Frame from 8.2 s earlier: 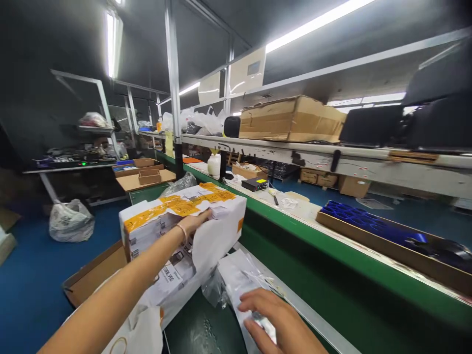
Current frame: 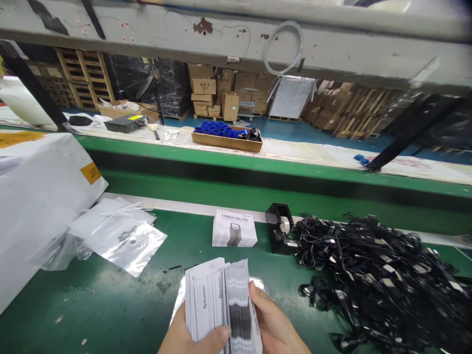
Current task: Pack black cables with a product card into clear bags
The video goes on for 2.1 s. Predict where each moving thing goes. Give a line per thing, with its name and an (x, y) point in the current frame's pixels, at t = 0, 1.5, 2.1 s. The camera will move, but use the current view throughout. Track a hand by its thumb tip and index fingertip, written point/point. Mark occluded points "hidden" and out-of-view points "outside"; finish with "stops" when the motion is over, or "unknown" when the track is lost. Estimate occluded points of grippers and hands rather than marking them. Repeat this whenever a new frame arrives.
bundle of white product cards: (221, 306) (201, 298) (193, 285)
left hand: (225, 316)/(221, 288) (184, 297)/(156, 256) (188, 279)/(158, 231)
right hand: (249, 282)/(232, 279) (235, 273)/(229, 270) (239, 269)/(225, 264)

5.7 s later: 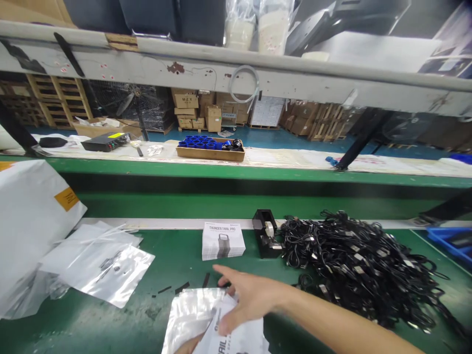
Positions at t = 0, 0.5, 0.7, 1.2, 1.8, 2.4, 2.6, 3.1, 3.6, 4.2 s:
bundle of white product cards: (229, 332) (228, 283) (229, 284) (233, 286) (228, 286) (234, 286) (234, 286) (234, 286) (234, 284) (229, 286)
right hand: (222, 335)/(213, 268) (248, 290)/(245, 252) (249, 296)/(249, 256) (249, 313)/(262, 253) (238, 324)/(234, 261) (248, 301)/(268, 253) (254, 295)/(265, 257) (253, 296)/(258, 255) (256, 284)/(252, 283) (243, 281)/(242, 287)

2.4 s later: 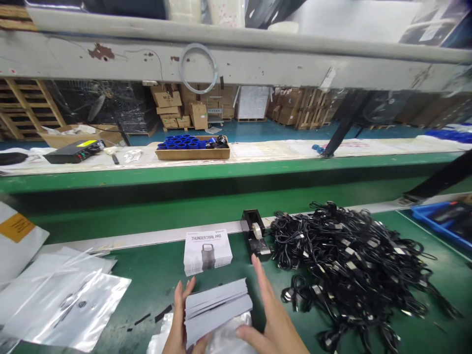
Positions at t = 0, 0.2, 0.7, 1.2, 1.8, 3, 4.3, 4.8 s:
bundle of white product cards: (218, 309) (217, 309) (218, 308) (216, 308) (210, 312) (205, 299) stops
left hand: (201, 317)/(178, 282) (210, 322)/(181, 282) (202, 325)/(184, 282) (194, 321)/(180, 285) (199, 315)/(185, 284) (197, 304)/(186, 278) (197, 304)/(186, 279) (194, 302)/(186, 279)
right hand: (234, 325)/(253, 265) (241, 314)/(251, 268) (241, 314)/(245, 265) (239, 308)/(233, 307) (225, 305)/(224, 312) (217, 301)/(206, 296) (210, 303)/(207, 305) (208, 300)/(210, 305)

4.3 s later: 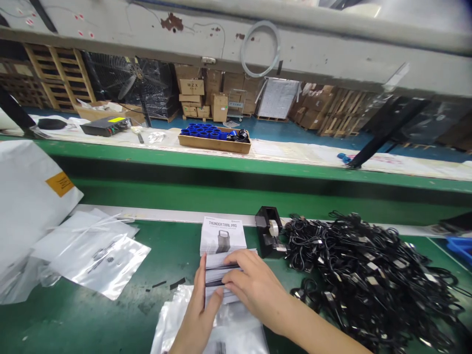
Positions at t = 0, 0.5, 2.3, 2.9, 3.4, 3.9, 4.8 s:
bundle of white product cards: (223, 277) (222, 276) (232, 282) (227, 286) (227, 284) (229, 260) (223, 227)
left hand: (215, 281)/(203, 257) (213, 278)/(203, 257) (221, 283)/(203, 255) (226, 290)/(205, 252) (219, 282)/(202, 248) (212, 262)/(205, 242) (210, 217)/(221, 217)
right hand: (229, 282)/(226, 283) (226, 279)/(228, 284) (252, 298)/(253, 306) (245, 301)/(263, 248) (248, 297)/(257, 247) (246, 272)/(250, 247) (241, 228)/(238, 218)

